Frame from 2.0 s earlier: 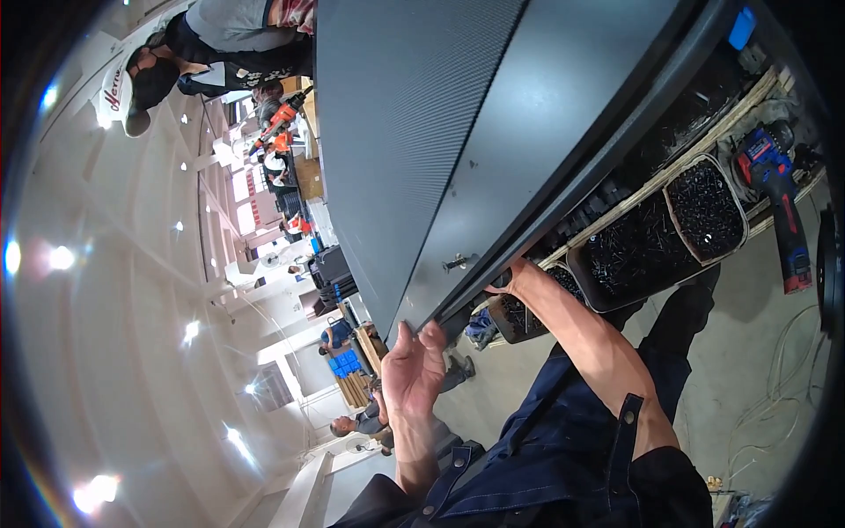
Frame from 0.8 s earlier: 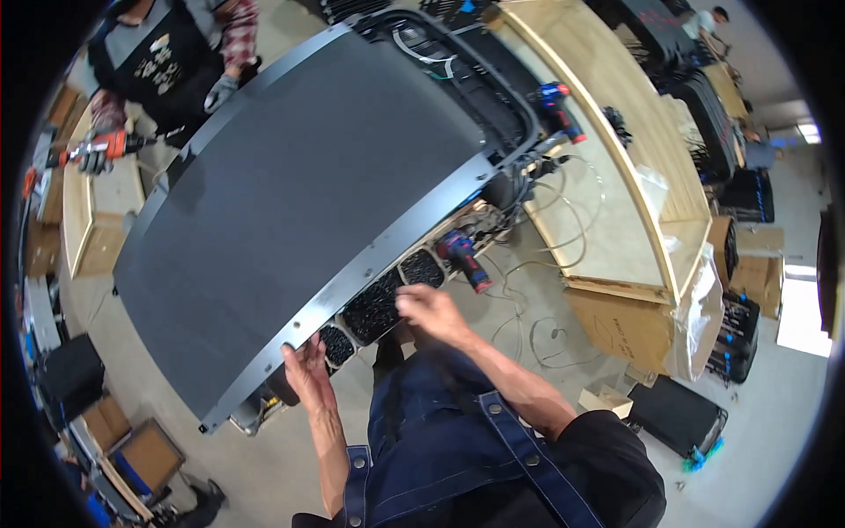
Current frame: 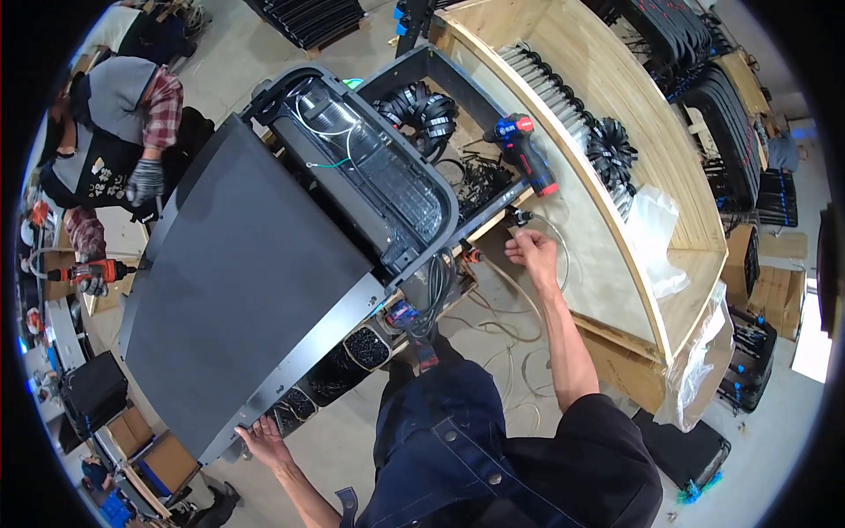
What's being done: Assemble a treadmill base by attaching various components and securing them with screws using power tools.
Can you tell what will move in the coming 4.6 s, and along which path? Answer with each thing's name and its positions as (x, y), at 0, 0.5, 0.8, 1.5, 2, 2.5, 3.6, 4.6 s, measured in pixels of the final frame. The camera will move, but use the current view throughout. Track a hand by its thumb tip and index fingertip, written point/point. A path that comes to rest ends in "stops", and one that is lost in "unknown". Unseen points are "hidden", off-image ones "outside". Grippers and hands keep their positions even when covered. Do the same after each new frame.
black pneumatic screwdriver: (519, 216) (528, 217) (586, 240) (298, 428) (328, 438) (338, 437) (301, 423) (246, 454)
left hand: (235, 430)/(247, 417) (246, 424)/(260, 410) (375, 394)/(370, 380) (330, 461)/(320, 435) (286, 408)/(283, 411) (280, 404)/(279, 403) (291, 403)/(290, 400) (273, 452)/(274, 442)
right hand: (521, 229)/(516, 226) (521, 210)/(522, 202) (582, 230)/(592, 227) (259, 456)/(244, 409) (288, 446)/(285, 412) (294, 442)/(292, 413) (270, 416)/(251, 398) (218, 468)/(204, 436)

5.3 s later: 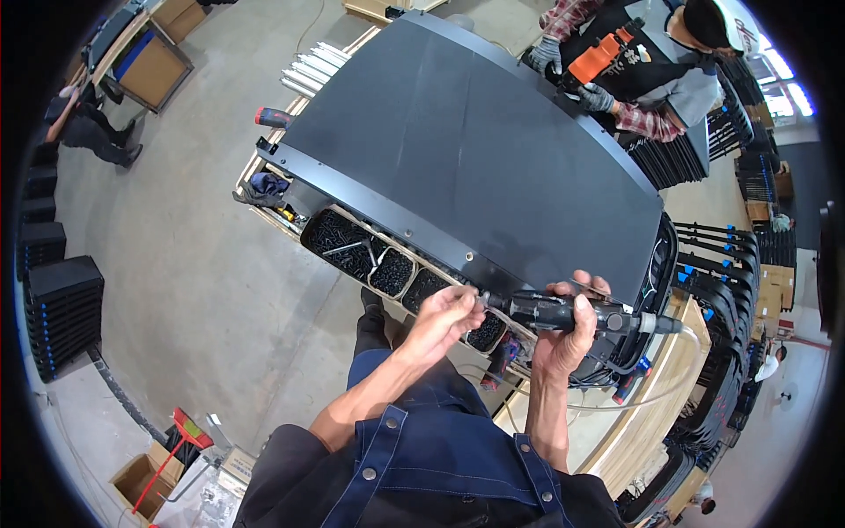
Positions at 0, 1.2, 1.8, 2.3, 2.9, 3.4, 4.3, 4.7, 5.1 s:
black pneumatic screwdriver: (568, 313) (509, 212) (511, 216) (505, 253) (547, 246) (534, 255) stops
metal socket wrench: (349, 247) (349, 247) (349, 247) (349, 247) (349, 247) (349, 247) (333, 338) (352, 344) (390, 360)
left hand: (467, 295)/(476, 291) (442, 248)/(442, 255) (441, 247)/(443, 256) (619, 297)/(585, 258) (556, 273)/(531, 224) (351, 298)/(348, 294) (335, 325)/(340, 306) (364, 303)/(374, 310) (397, 320)/(407, 315)
right hand: (582, 297)/(594, 276) (485, 227)/(495, 197) (483, 233)/(499, 202) (493, 260)/(513, 224) (509, 242)/(523, 202) (503, 283)/(533, 252) (393, 283)/(398, 280) (393, 296)/(390, 295) (414, 322)/(416, 312)

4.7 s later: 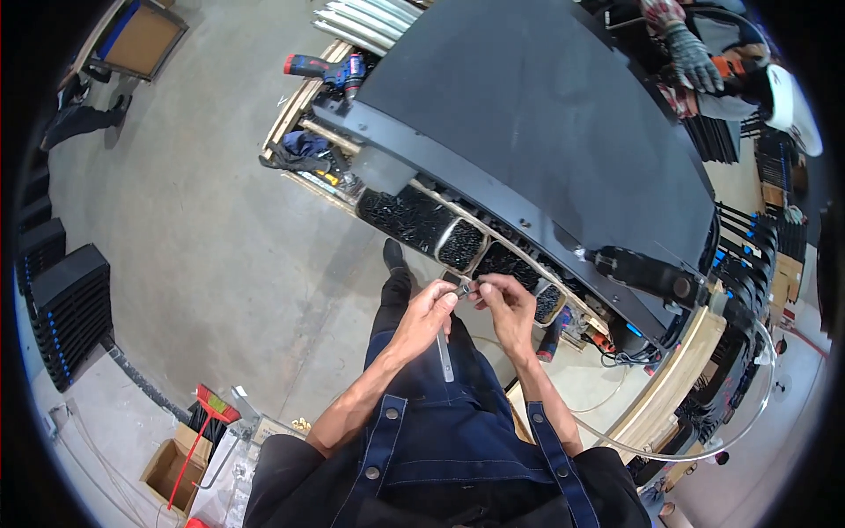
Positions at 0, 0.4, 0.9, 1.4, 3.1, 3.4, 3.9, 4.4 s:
black pneumatic screwdriver: (647, 273) (647, 273) (647, 273) (662, 270) (648, 270) (652, 272) (660, 272) (612, 424)
metal socket wrench: (444, 341) (496, 362) (523, 364) (533, 297) (534, 281) (484, 253) (415, 217) (415, 217)
left hand: (457, 295)/(460, 298) (504, 320)/(507, 310) (539, 314)/(533, 303) (550, 243)/(550, 250) (555, 240)/(559, 239) (499, 259)/(495, 252) (472, 239)/(468, 222) (542, 238)/(535, 225)
right hand: (485, 285)/(479, 282) (519, 320)/(525, 310) (542, 317)/(548, 309) (636, 277)/(658, 202) (638, 277)/(663, 227) (635, 247)/(663, 219) (665, 254)/(687, 246) (616, 413)/(620, 417)

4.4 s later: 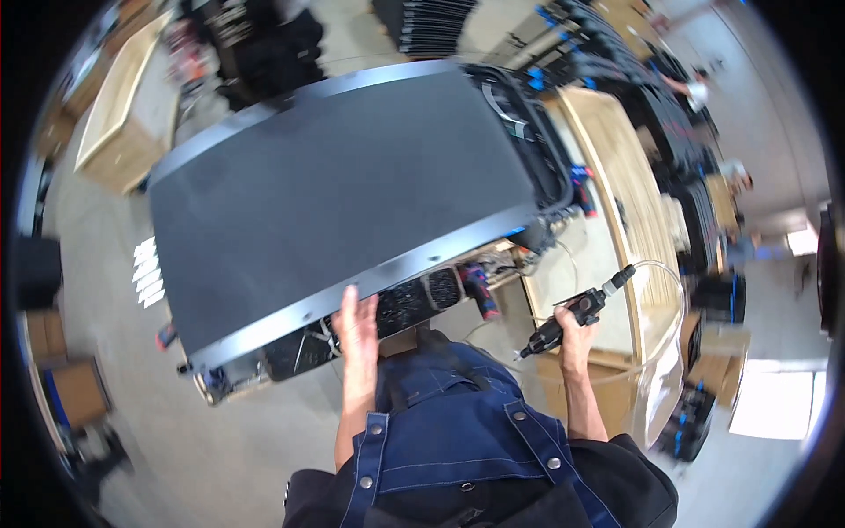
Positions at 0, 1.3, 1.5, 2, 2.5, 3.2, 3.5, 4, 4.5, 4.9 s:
black pneumatic screwdriver: (565, 321) (555, 233) stops
blue and red cordless drill: (478, 288) (478, 288) (475, 285) (476, 304) (461, 355) (485, 357) (510, 347) (521, 338) stops
left hand: (349, 289)/(345, 281) (337, 321)/(353, 318) (431, 328)/(432, 333) (482, 297)/(481, 311) (470, 376)/(454, 352) (503, 380)/(481, 358) (526, 365)/(506, 348) (540, 354)/(520, 340) (549, 352)/(522, 336) (547, 355)/(521, 341)
right hand: (560, 309)/(572, 304) (565, 271)/(563, 269) (495, 301)/(494, 300) (488, 337)/(484, 337) (505, 350)/(491, 332) (529, 376)/(507, 339) (549, 358)/(545, 322) (557, 346)/(541, 322) (555, 344)/(540, 326) (560, 340)/(553, 335)

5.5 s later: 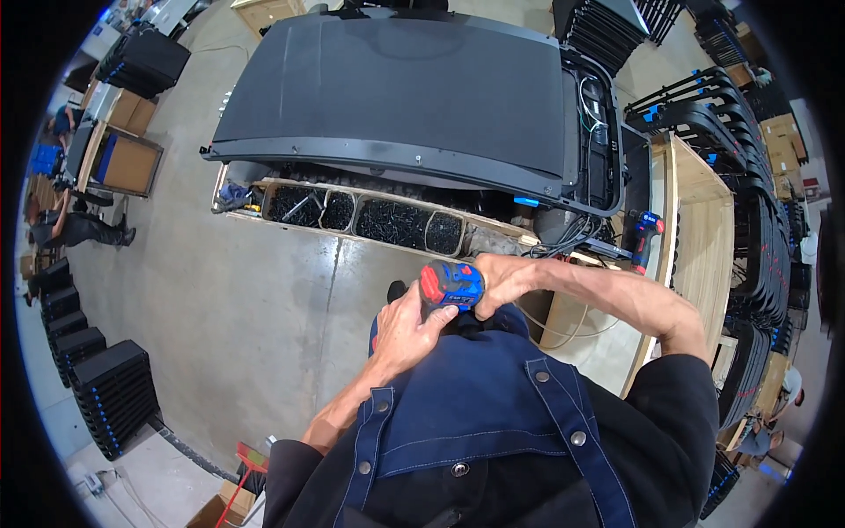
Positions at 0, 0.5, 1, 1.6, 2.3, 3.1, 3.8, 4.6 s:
blue and red cordless drill: (452, 285) (456, 280) (458, 272) (442, 276) (436, 283) (432, 300) (434, 301) (412, 290)
left hand: (451, 306)/(435, 280) (441, 310)/(440, 281) (435, 304)/(433, 279) (428, 300)/(427, 281) (417, 319)/(415, 292) (414, 343)/(408, 314) (413, 348)/(405, 313) (403, 340)/(400, 311)
right hand: (481, 315)/(480, 304) (472, 305)/(468, 304) (461, 317)/(471, 276) (458, 307)/(458, 278) (448, 325)/(456, 277) (444, 343)/(444, 291) (445, 347)/(440, 294) (429, 337)/(429, 297)

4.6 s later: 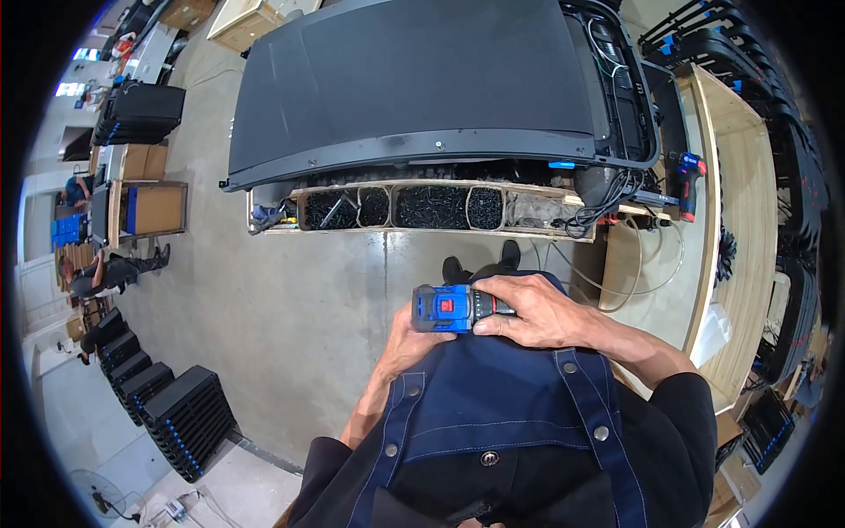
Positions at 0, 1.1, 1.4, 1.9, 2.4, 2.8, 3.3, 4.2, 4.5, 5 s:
blue and red cordless drill: (450, 308) (555, 222) (543, 225) stops
orange pneumatic screwdriver: (609, 219) (609, 219) (609, 219) (651, 254) (696, 242) (683, 153) (666, 137) (624, 121) (562, 103) (492, 89)
left hand: (458, 334)/(452, 305) (478, 255)/(481, 264) (423, 268)/(425, 276) (561, 254)/(560, 243) (635, 267)/(625, 247) (546, 203)/(543, 196) (437, 195)/(442, 201) (383, 170)/(397, 175) (394, 160)/(401, 169) (395, 159)/(403, 166)
right hand: (481, 334)/(476, 290) (534, 243)/(536, 250) (593, 232)/(606, 230) (639, 254)/(646, 256) (707, 251)/(695, 210) (645, 136)/(668, 122) (626, 124)/(644, 113) (583, 136)/(599, 102) (527, 113)/(546, 81) (456, 105)/(473, 71)

